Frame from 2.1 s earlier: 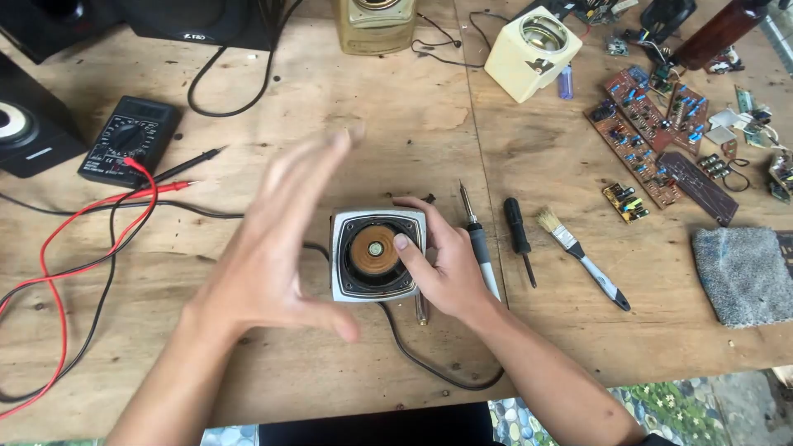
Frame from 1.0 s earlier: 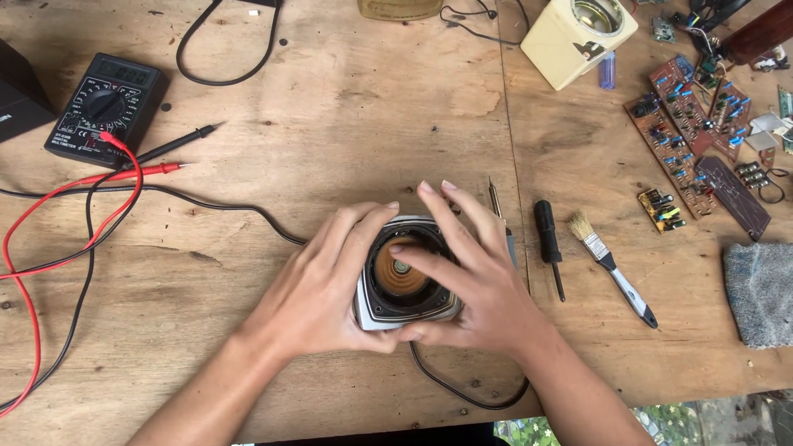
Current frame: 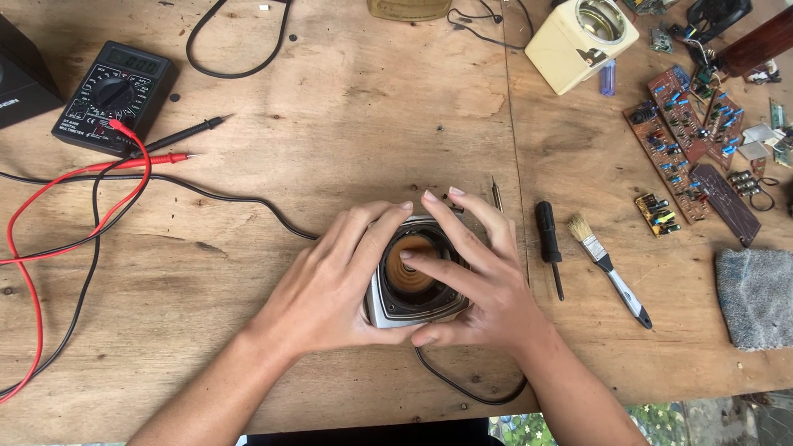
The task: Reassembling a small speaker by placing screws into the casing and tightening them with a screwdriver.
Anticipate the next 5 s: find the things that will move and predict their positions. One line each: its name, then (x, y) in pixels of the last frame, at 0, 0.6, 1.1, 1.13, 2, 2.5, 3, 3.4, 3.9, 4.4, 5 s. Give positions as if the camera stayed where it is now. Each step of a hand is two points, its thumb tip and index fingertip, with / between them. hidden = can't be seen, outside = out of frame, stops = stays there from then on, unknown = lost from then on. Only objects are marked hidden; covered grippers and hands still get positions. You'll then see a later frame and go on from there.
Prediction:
small silver and black speaker: (413, 271) (411, 269) (366, 230) (370, 233) (401, 264) (400, 266) (400, 265) (400, 264) (399, 263) (399, 265) (413, 282)
small dark screw: hidden hidden hidden hidden hidden hidden hidden hidden hidden (459, 204) (421, 254)
left hand: (421, 332)/(406, 210) (424, 328)/(407, 206) (380, 291)/(346, 171) (383, 294)/(350, 172) (411, 327)/(395, 202) (411, 330)/(397, 204) (411, 329)/(395, 204) (411, 330)/(394, 203) (410, 330)/(392, 201) (409, 327)/(395, 202) (420, 342)/(410, 215)
right hand: (415, 341)/(407, 258) (410, 348)/(398, 263) (486, 208)/(485, 176) (483, 207)/(479, 179) (457, 229)/(452, 220) (449, 226)/(440, 215) (443, 235)/(439, 220) (454, 230)/(445, 225) (476, 199)/(474, 190) (463, 212)/(468, 204) (439, 262)/(432, 253)

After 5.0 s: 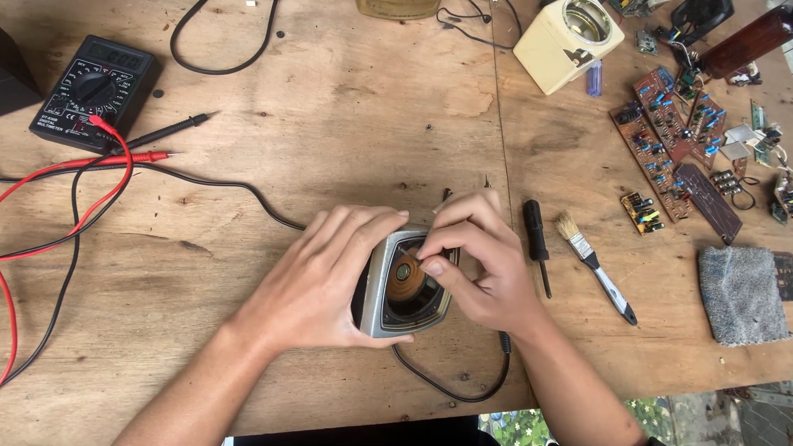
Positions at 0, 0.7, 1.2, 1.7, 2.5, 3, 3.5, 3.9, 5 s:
small silver and black speaker: (403, 282) (406, 286) (396, 267) stops
small dark screw: (410, 254) (415, 246) (382, 227) stops
small dark screw: hidden hidden (446, 198) (446, 199) (445, 204) (444, 206) (440, 207) (437, 206) (384, 303)
left hand: (410, 342)/(399, 215) (422, 341)/(410, 225) (401, 336)/(379, 203) (403, 332)/(379, 202) (403, 332)/(380, 205) (401, 333)/(380, 205) (402, 333)/(379, 203) (402, 332)/(379, 203) (407, 322)/(383, 204)
right hand: (428, 262)/(421, 253) (415, 253)/(430, 239) (474, 192)/(469, 180) (446, 200)/(449, 191) (452, 207)/(450, 202) (453, 210)/(453, 204) (452, 208)/(447, 204) (448, 205)/(439, 201) (402, 314)/(390, 304)

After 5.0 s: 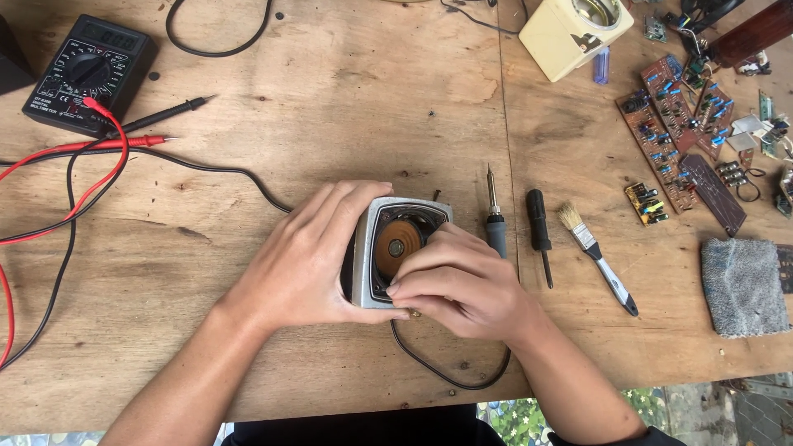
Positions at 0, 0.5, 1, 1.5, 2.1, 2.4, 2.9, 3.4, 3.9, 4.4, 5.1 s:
small dark screw: (436, 195) (436, 195) (436, 195) (436, 195) (461, 177) (452, 253) (434, 286) (429, 274) (433, 282) stops
right hand: (404, 303)/(392, 292) (403, 299)/(384, 290) (394, 313)/(374, 296) (457, 182)/(454, 160) (466, 176)/(468, 169) (452, 259)/(455, 250) (437, 287)/(434, 283) (432, 275)/(428, 269) (435, 292)/(437, 279) (438, 277)/(440, 270) (435, 283)/(444, 281)

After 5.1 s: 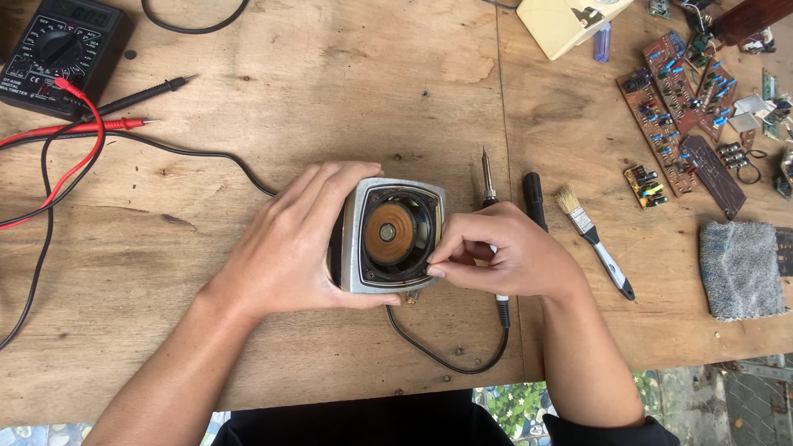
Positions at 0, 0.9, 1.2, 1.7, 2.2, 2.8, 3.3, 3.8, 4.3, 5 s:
right hand: (428, 270)/(437, 269) (448, 240)/(453, 191) (447, 232)/(439, 189) (441, 233)/(429, 196) (416, 304)/(377, 196) (441, 199)/(439, 199) (434, 200)/(437, 198) (438, 198)/(439, 198) (442, 201)/(442, 201) (458, 200)/(443, 205)

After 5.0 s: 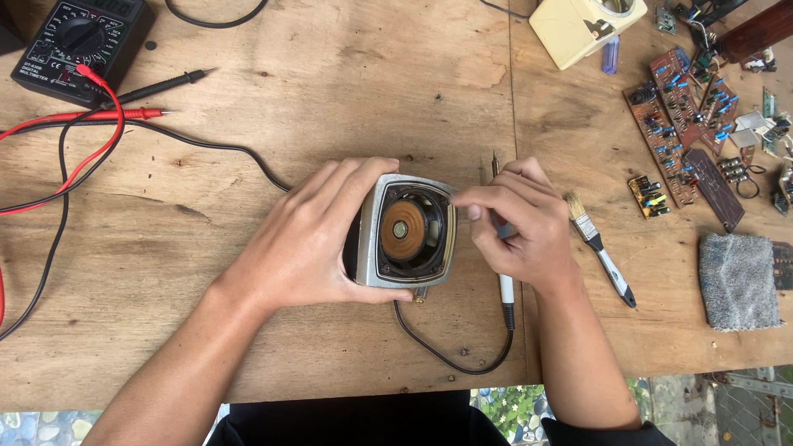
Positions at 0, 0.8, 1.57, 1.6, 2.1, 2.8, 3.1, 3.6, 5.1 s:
small silver and black speaker: (403, 230) (403, 232) (405, 232) (405, 232) (395, 223) (379, 211) (369, 187) (380, 217) (383, 246)
clear-handled tester screwdriver: (421, 295) (421, 295) (421, 295) (421, 295) (421, 295) (445, 240) (497, 169) (542, 157) (523, 206)
small dark screw: (449, 203) (451, 203) (447, 205) (447, 205) (432, 224) stops
left hand: (412, 303)/(392, 167) (413, 303)/(394, 167) (415, 301)/(397, 167) (415, 300)/(397, 167) (398, 296)/(378, 155) (394, 275)/(357, 147) (389, 257)/(333, 129) (392, 283)/(362, 155) (394, 313)/(388, 184)
right hand: (473, 200)/(457, 205) (472, 207)/(459, 203) (452, 201)/(453, 199) (452, 201)/(452, 200) (487, 195)/(477, 195) (425, 258)/(440, 244) (493, 188)/(520, 155) (545, 179)/(550, 152) (548, 186)/(571, 176)

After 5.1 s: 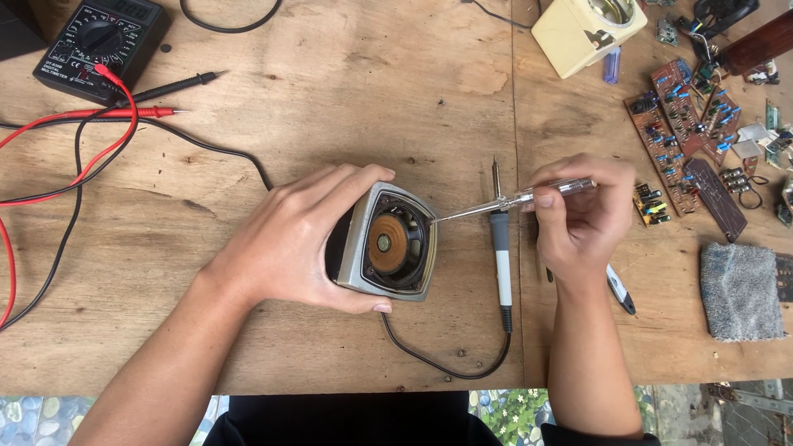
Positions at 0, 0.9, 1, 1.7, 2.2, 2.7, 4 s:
clear-handled tester screwdriver: (518, 199) (516, 216) (515, 209) (515, 213) (512, 210) stops
right hand: (546, 186)/(568, 177) (542, 204)/(558, 211) (549, 210)/(551, 188) (530, 213)/(546, 204) (532, 225)/(543, 198) (530, 227)/(541, 194) (521, 213)/(530, 209)

